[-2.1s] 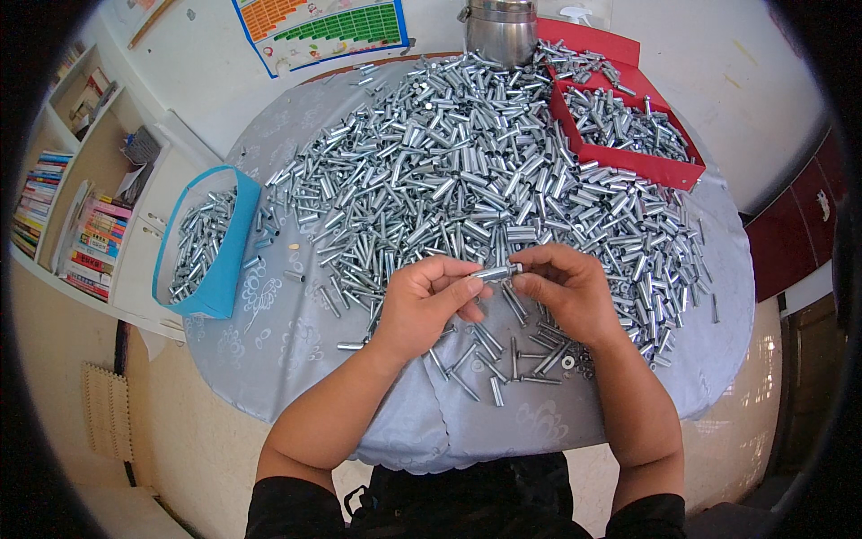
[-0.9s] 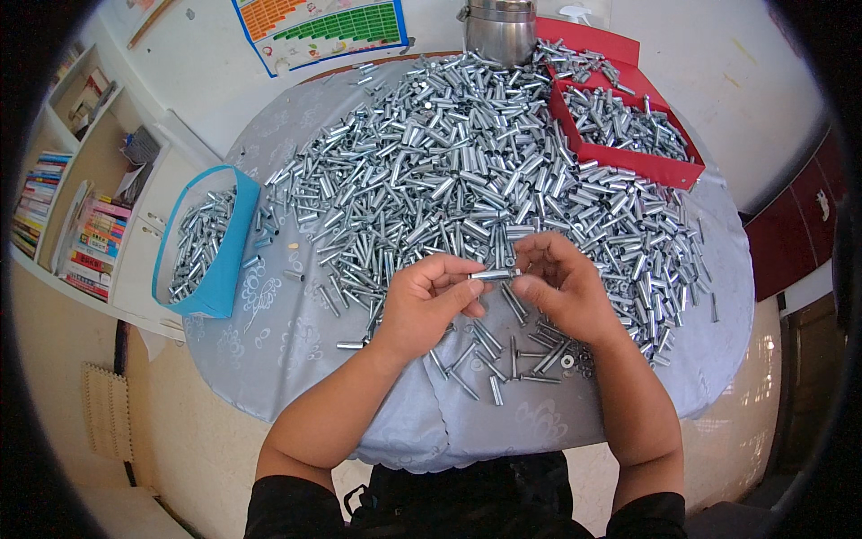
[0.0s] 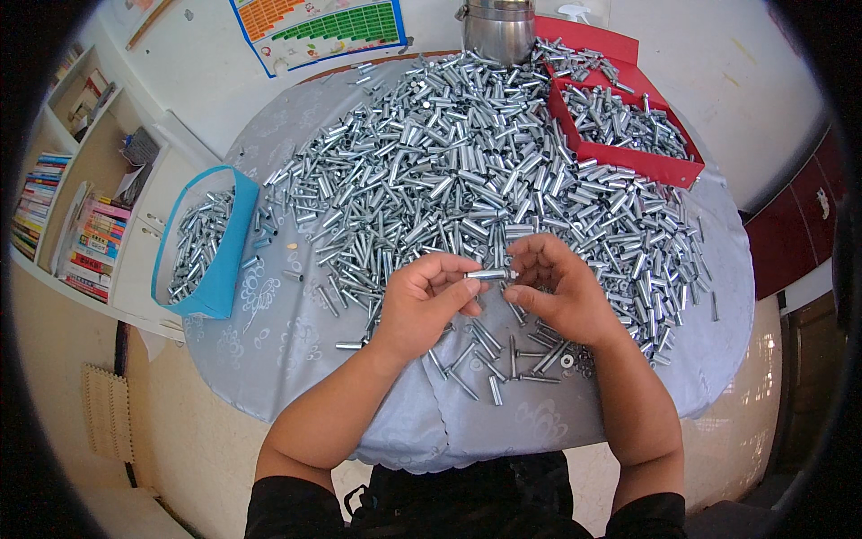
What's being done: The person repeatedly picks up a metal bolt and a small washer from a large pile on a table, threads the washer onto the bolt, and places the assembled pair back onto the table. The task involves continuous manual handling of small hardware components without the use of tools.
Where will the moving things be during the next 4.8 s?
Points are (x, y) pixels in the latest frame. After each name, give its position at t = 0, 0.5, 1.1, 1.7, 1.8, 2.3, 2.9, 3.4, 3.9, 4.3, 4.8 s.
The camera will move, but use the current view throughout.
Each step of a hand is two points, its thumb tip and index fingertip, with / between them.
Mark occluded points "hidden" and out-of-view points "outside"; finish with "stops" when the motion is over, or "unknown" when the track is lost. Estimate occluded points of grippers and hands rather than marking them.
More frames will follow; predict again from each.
silver expansion bolt with sleeve and nut: (490, 274) (489, 275) (490, 275) (490, 275) (490, 277) (490, 279) (565, 208) hidden hidden hidden hidden
right hand: (512, 280)/(513, 270) (515, 285)/(512, 271) (514, 281)/(514, 272) (515, 277)/(513, 277) (515, 276)/(514, 280) (512, 274)/(510, 276) (587, 223)/(566, 208) (587, 215)/(568, 201) (566, 231)/(552, 222) (531, 260)/(526, 252) (545, 246)/(539, 243)

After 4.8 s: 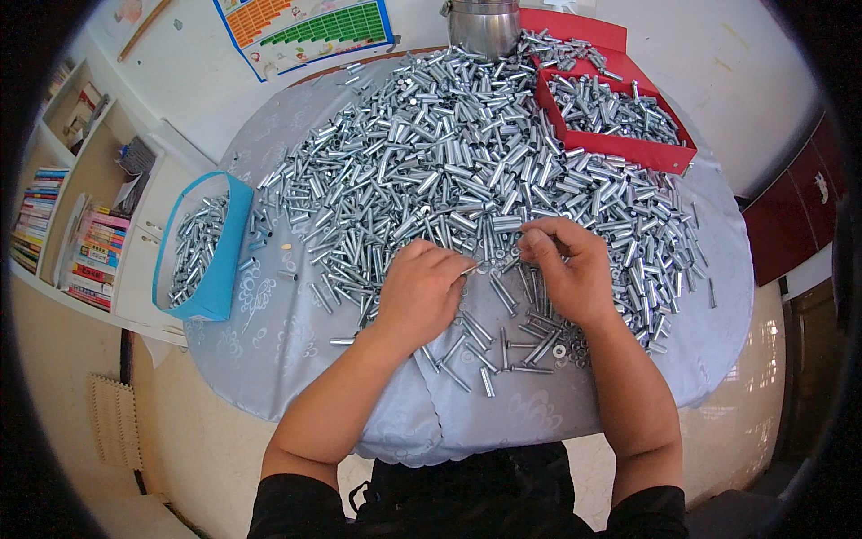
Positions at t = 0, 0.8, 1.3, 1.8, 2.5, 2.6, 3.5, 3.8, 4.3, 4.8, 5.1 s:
silver threaded bolt: (470, 269) (443, 254) (481, 266) (463, 248) (463, 254) (463, 254) (459, 249) (463, 252) (466, 254) (473, 260) (475, 262)
silver metal sleeve: hidden hidden hidden hidden (503, 251) (502, 251) (455, 249) (459, 254) (464, 254) (470, 260) (472, 262)
left hand: (461, 283)/(470, 264) (445, 258)/(446, 244) (468, 281)/(471, 265) (443, 259)/(445, 248) (444, 262)/(447, 250) (445, 263)/(449, 250) (451, 263)/(453, 247) (453, 264)/(454, 250) (456, 267)/(459, 251) (461, 273)/(463, 254) (464, 277)/(466, 258)
right hand: (532, 236)/(526, 233) (507, 292)/(507, 277) (509, 255)/(506, 251) (515, 243)/(514, 225) (514, 262)/(509, 243) (513, 263)/(509, 243) (514, 268)/(512, 260) (517, 286)/(506, 279) (512, 286)/(505, 278) (510, 267)/(511, 260) (503, 271)/(503, 258)

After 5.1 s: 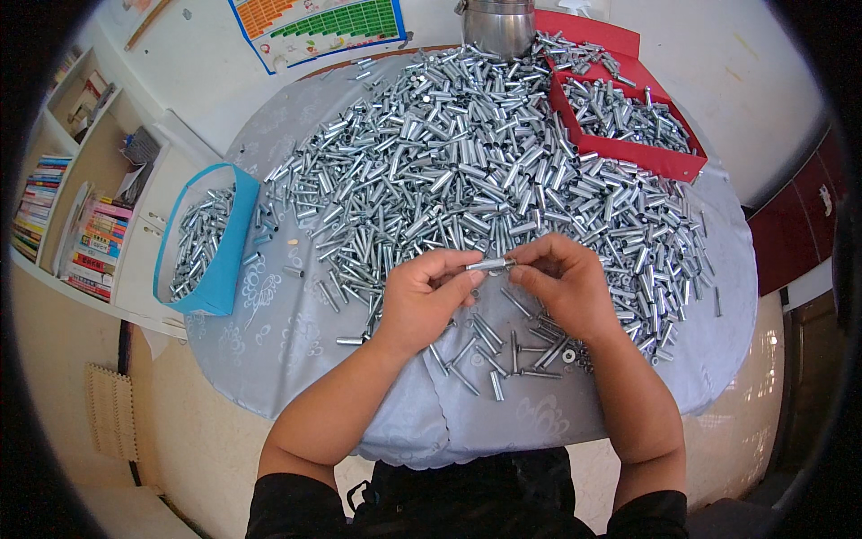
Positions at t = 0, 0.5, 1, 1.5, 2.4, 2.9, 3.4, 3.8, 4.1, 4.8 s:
silver threaded bolt: (488, 264) (474, 249) (469, 243) (472, 247) (476, 250) (483, 258) (484, 259) (485, 260) (486, 260) (484, 253)
silver metal sleeve: (485, 264) (471, 249) (467, 243) (470, 247) (474, 250) (480, 258) (483, 259) (484, 260) (485, 260) (481, 253)
left hand: (476, 279)/(479, 259) (463, 263)/(465, 245) (457, 257)/(457, 240) (462, 261)/(462, 244) (464, 264)/(465, 247) (469, 271)/(471, 253) (471, 274)/(474, 256) (472, 274)/(476, 257) (472, 274)/(477, 256) (468, 271)/(473, 250)
right hand: (516, 274)/(516, 260) (512, 287)/(506, 271) (495, 318)/(483, 313) (498, 313)/(495, 309) (503, 296)/(503, 289) (517, 255)/(514, 255) (518, 254)/(514, 252) (518, 255)/(515, 251) (517, 257)/(511, 250) (555, 233)/(544, 226)

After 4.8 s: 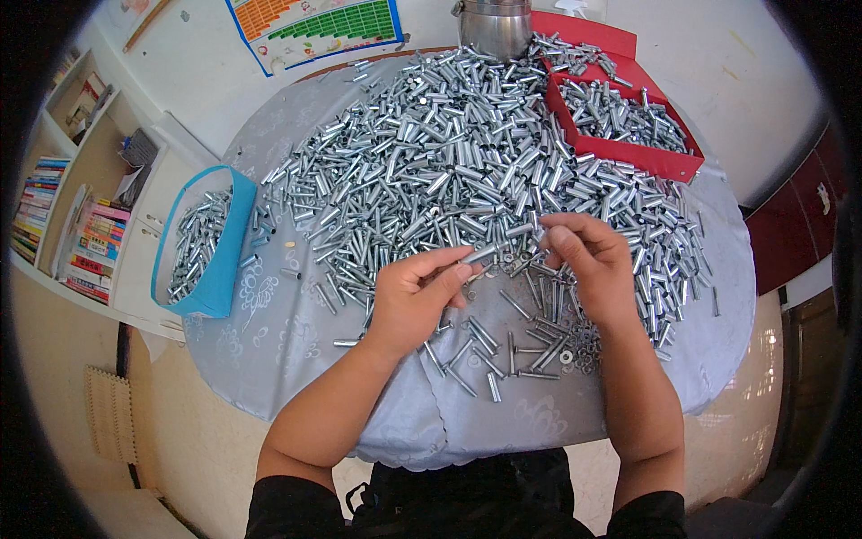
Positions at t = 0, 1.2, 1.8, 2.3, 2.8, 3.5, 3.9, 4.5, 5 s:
silver threaded bolt: (481, 255) (483, 255) (489, 263) (494, 269) stops
silver metal sleeve: (478, 255) (480, 255) (486, 264) (491, 269) stops
small hex nut: (541, 233) (524, 236) (510, 255) (519, 263) (516, 267) (518, 263) (515, 263) (514, 268) hidden
left hand: (465, 272)/(471, 252) (467, 272)/(471, 253) (470, 280)/(476, 260) (474, 285)/(481, 265) (474, 282)/(482, 264) (471, 281)/(478, 264) (473, 280)/(479, 264) (471, 281)/(480, 264) (474, 287)/(481, 265)
right hand: (552, 234)/(541, 227) (529, 246)/(527, 241) (517, 263)/(514, 255) (525, 249)/(523, 266) (518, 262)/(517, 262) (517, 265)/(516, 266) (516, 266)/(517, 268) (514, 275)/(512, 267) (514, 268)/(512, 268)

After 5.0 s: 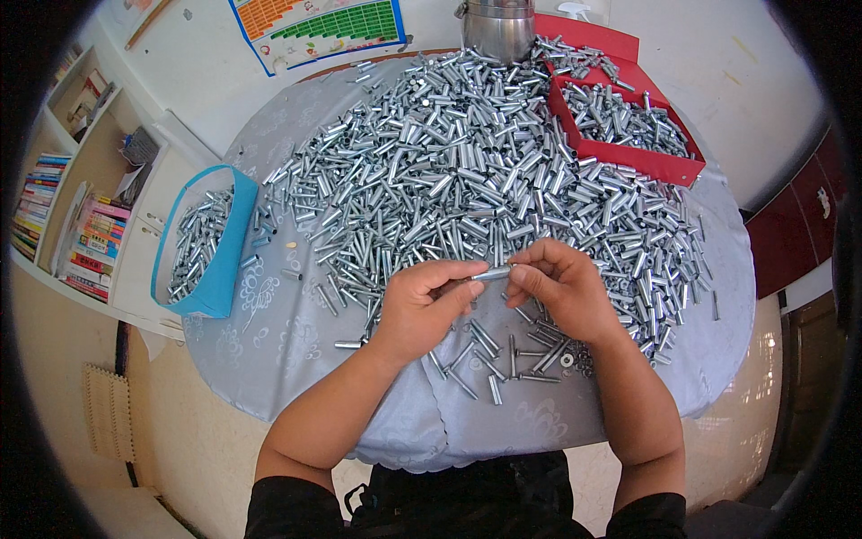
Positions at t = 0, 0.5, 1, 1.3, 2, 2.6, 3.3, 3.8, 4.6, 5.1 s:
silver threaded bolt: hidden hidden hidden hidden hidden hidden (477, 258) (485, 265) (482, 271) (487, 275)
silver metal sleeve: hidden hidden hidden hidden hidden hidden hidden (526, 262) (510, 269) (496, 272)
left hand: (475, 290)/(482, 268) (455, 264)/(456, 241) (432, 248)/(436, 237) (453, 267)/(452, 253) (473, 300)/(479, 285) (478, 312)/(494, 298) (458, 270)/(459, 262) (461, 274)/(462, 265) (464, 280)/(465, 271) (474, 290)/(482, 261)
right hand: (516, 271)/(513, 271) (637, 194)/(618, 166) (587, 212)/(569, 213) (573, 221)/(562, 222) (563, 228)/(555, 228) (563, 228)/(555, 228) (548, 274)/(552, 264) (531, 274)/(531, 259) (527, 277)/(522, 260) (523, 279)/(519, 263)

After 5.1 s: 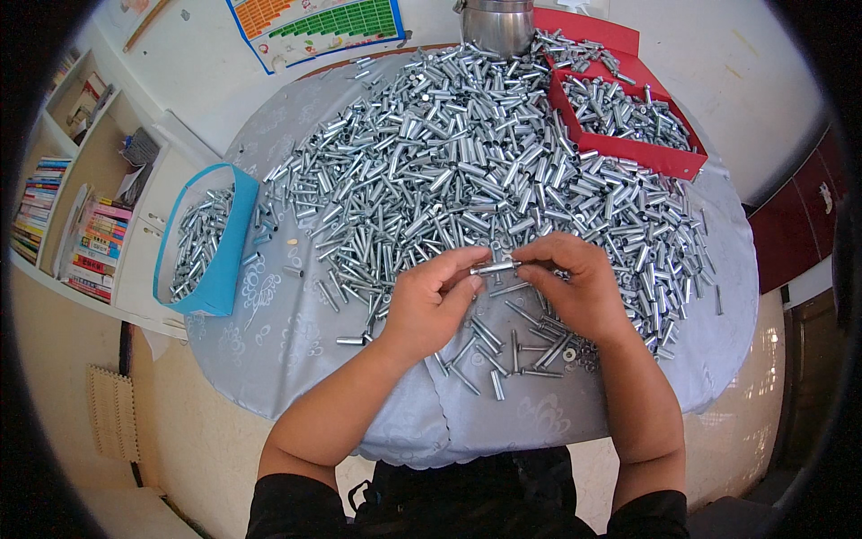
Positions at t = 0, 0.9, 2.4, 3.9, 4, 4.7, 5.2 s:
silver threaded bolt: (489, 269) (479, 249) (486, 259) stops
silver metal sleeve: (498, 267) (474, 250) (485, 259) stops
left hand: (476, 285)/(484, 255) (466, 268)/(467, 249) (472, 272)/(472, 253) (474, 277)/(478, 260) stops
right hand: (525, 273)/(521, 257) (526, 280)/(505, 269) (519, 271)/(518, 259) (534, 301)/(527, 293) stops

